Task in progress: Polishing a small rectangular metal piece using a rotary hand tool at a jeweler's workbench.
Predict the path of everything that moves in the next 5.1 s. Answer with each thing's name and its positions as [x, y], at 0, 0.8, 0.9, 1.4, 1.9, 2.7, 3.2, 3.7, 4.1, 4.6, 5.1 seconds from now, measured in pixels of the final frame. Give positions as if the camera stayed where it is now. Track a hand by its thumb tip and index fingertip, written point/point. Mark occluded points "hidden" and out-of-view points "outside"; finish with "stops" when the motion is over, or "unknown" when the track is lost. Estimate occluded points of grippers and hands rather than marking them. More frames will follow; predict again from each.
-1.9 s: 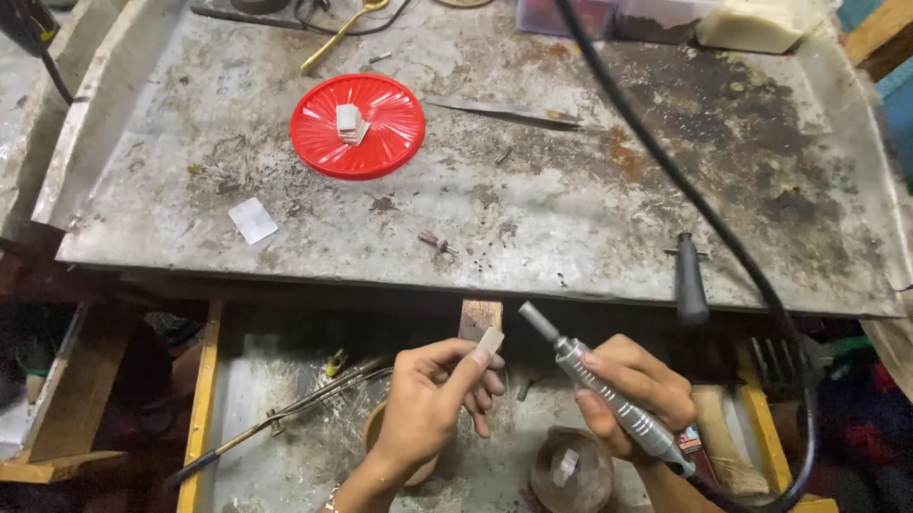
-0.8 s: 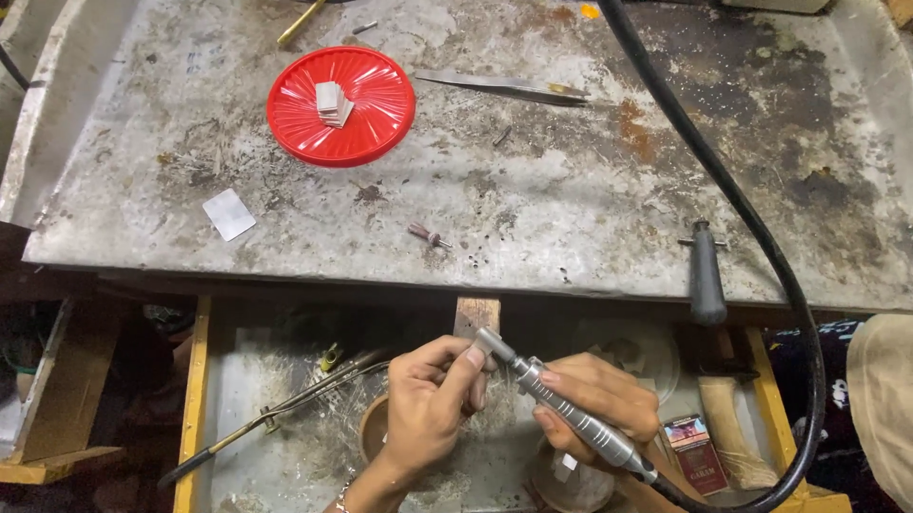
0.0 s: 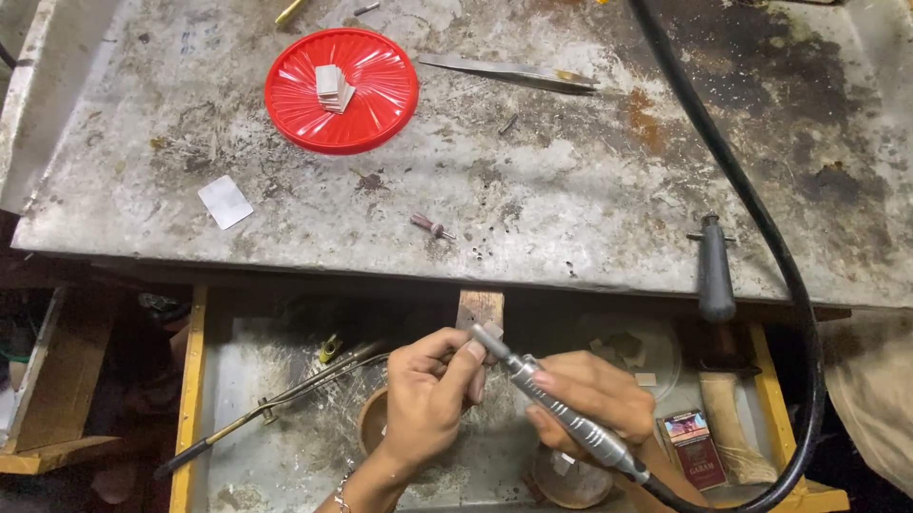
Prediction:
silver rotary hand tool with black flexible shaft: [566, 415] [585, 408] [567, 415] [620, 392] [620, 406] [581, 418] [576, 415] [581, 407] [577, 402] [573, 402] [572, 397]
right hand: [529, 410]/[538, 378] [551, 402]/[562, 372] [532, 419]/[539, 382] [584, 402]/[604, 373] [593, 407]/[610, 350] [544, 403]/[554, 376] [538, 406]/[550, 377] [540, 391]/[553, 367] [538, 385]/[553, 361] [535, 386]/[546, 362] [535, 379]/[547, 355]

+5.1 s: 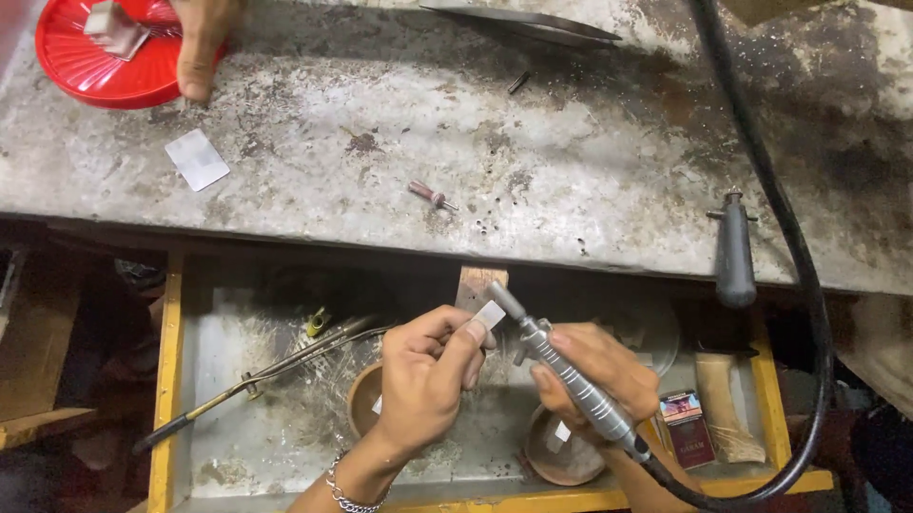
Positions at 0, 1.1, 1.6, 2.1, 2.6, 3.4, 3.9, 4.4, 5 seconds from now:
silver rotary hand tool with black flexible shaft: [576, 382] [561, 404] [559, 400] [559, 399] [566, 393] [560, 396] [583, 390] [569, 414] [567, 412]
right hand: [537, 362]/[551, 337] [520, 389]/[535, 359] [518, 382]/[534, 358] [516, 385]/[533, 357] [527, 375]/[544, 347] [522, 382]/[539, 361] [539, 367]/[552, 341] [525, 402]/[542, 371] [520, 387]/[540, 365]

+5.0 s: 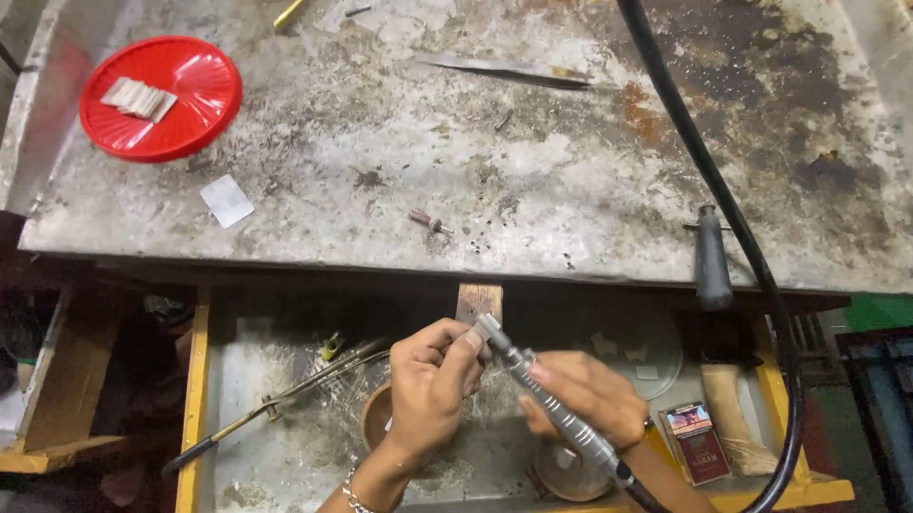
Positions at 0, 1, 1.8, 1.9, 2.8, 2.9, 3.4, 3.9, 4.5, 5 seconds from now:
small rectangular metal piece: [485, 328] [486, 327] [486, 328] [487, 325] [487, 327] [486, 331] [484, 329] [484, 327] [488, 334] [526, 358]
silver rotary hand tool with black flexible shaft: [562, 415] [575, 401] [573, 413] [559, 419] [575, 396] [591, 402] [564, 417] [555, 411] [585, 403] [598, 399]
left hand: [478, 333]/[486, 359] [475, 331]/[484, 361] [476, 334]/[485, 361] [476, 333]/[489, 357] [474, 332]/[483, 362] [477, 335]/[486, 366] [475, 333]/[484, 360] [475, 334]/[484, 359] [475, 337]/[486, 367] [519, 376]/[538, 371]
right hand: [518, 394]/[534, 370] [533, 381]/[548, 356] [533, 392]/[548, 372] [520, 397]/[535, 377] [529, 377]/[543, 354] [546, 384]/[565, 372] [522, 397]/[534, 370] [514, 389]/[528, 368] [542, 382]/[559, 366] [537, 387]/[569, 386]

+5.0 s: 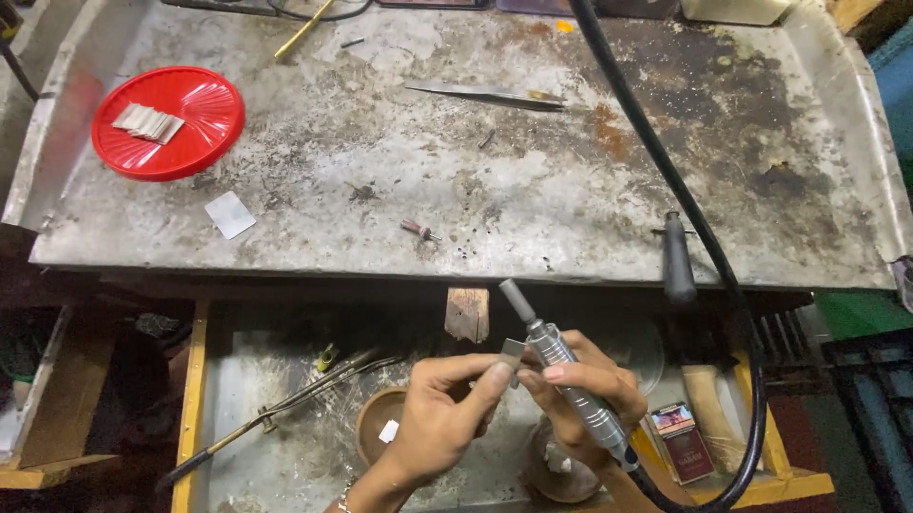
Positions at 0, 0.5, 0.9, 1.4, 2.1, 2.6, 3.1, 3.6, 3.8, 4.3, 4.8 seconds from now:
small rectangular metal piece: [511, 353] [509, 362] [513, 354] [493, 347] [480, 334] stops
silver rotary hand tool with black flexible shaft: [576, 386] [580, 385] [588, 390] [588, 379] [553, 411] [552, 411] [551, 407] [557, 395] [552, 408] [550, 404] [558, 395]
left hand: [505, 371]/[524, 367] [507, 374]/[505, 355] [505, 362]/[513, 368] [490, 357]/[491, 369] [472, 342]/[485, 349] [471, 343]/[484, 348] [470, 344]/[481, 353] [470, 343]/[476, 356] [471, 342]/[484, 347] [470, 342]/[482, 351] [471, 341]/[478, 359]
right hand: [521, 379]/[549, 374] [521, 372]/[536, 370] [527, 373]/[542, 369] [534, 372]/[550, 353] [515, 401]/[519, 372] [512, 399]/[518, 372] [513, 393]/[520, 368] [521, 380]/[531, 356] [512, 395]/[520, 370] [514, 388]/[521, 366] [520, 379]/[531, 356]

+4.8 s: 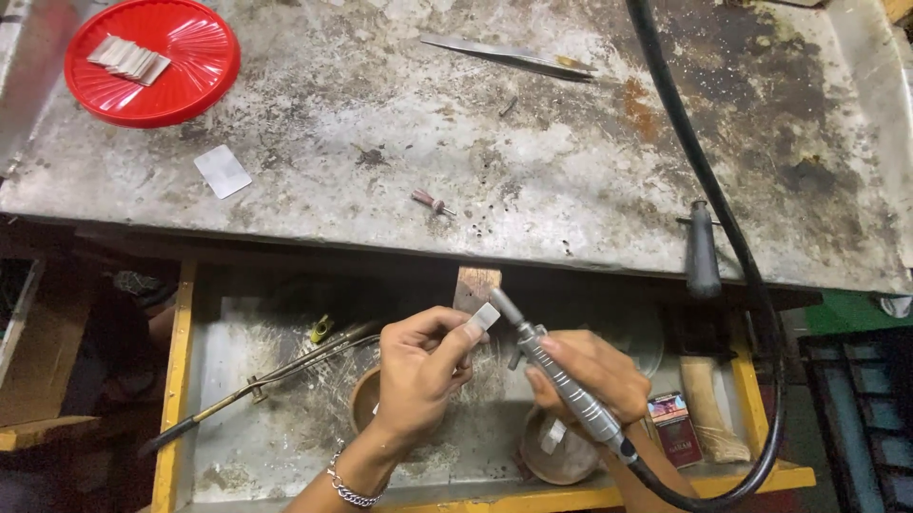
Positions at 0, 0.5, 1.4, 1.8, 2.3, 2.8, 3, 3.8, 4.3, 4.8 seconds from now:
small rectangular metal piece: [484, 318] [481, 317] [482, 318] [481, 318] [483, 315] [481, 315] [480, 317] [513, 357] [520, 358] [498, 335]
silver rotary hand tool with black flexible shaft: [568, 386] [566, 400] [569, 395] [565, 398] [551, 400] [556, 402] [557, 402] [593, 374] [598, 381] [601, 382]
left hand: [478, 324]/[484, 343] [476, 322]/[480, 342] [475, 322]/[482, 341] [474, 322]/[481, 341] [474, 322]/[484, 338] [474, 323]/[478, 344] [473, 323]/[475, 343] [504, 360]/[495, 387] [513, 367]/[519, 368] [493, 341]/[500, 371]
right hand: [528, 367]/[543, 344] [525, 384]/[539, 357] [530, 378]/[544, 352] [529, 377]/[542, 356] [506, 384]/[519, 358] [514, 382]/[528, 360] [516, 385]/[527, 364] [541, 371]/[565, 366] [540, 367]/[567, 367] [553, 368]/[565, 354]

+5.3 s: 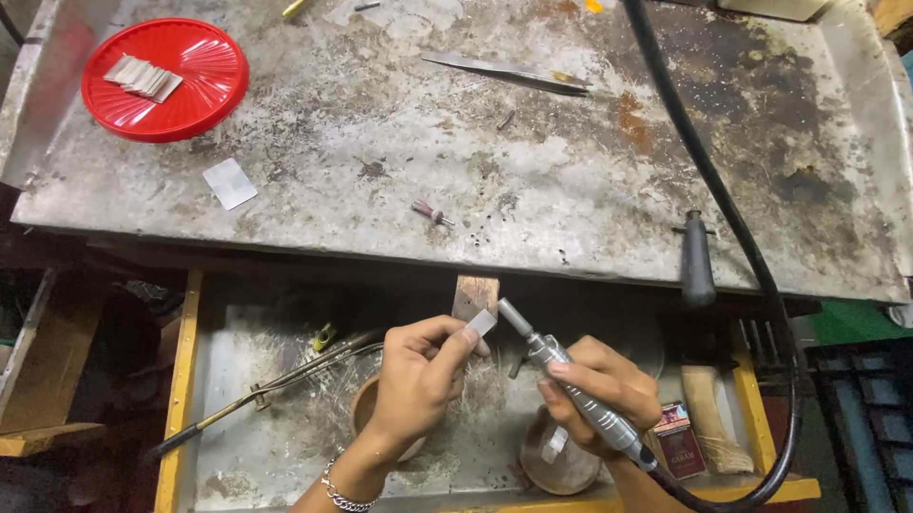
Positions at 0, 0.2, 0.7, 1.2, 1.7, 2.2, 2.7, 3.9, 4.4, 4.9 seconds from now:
silver rotary hand tool with black flexible shaft: [582, 395] [566, 405] [563, 399] [562, 396] [562, 400] [555, 407] [546, 408] [569, 395] [563, 400] [548, 401]
right hand: [544, 382]/[550, 366] [529, 391]/[534, 378] [522, 380]/[534, 360] [523, 377]/[532, 356] [521, 386]/[532, 364] [516, 391]/[524, 369] [503, 390]/[512, 374] [529, 373]/[546, 358] [522, 385]/[535, 363] [510, 388]/[519, 364]

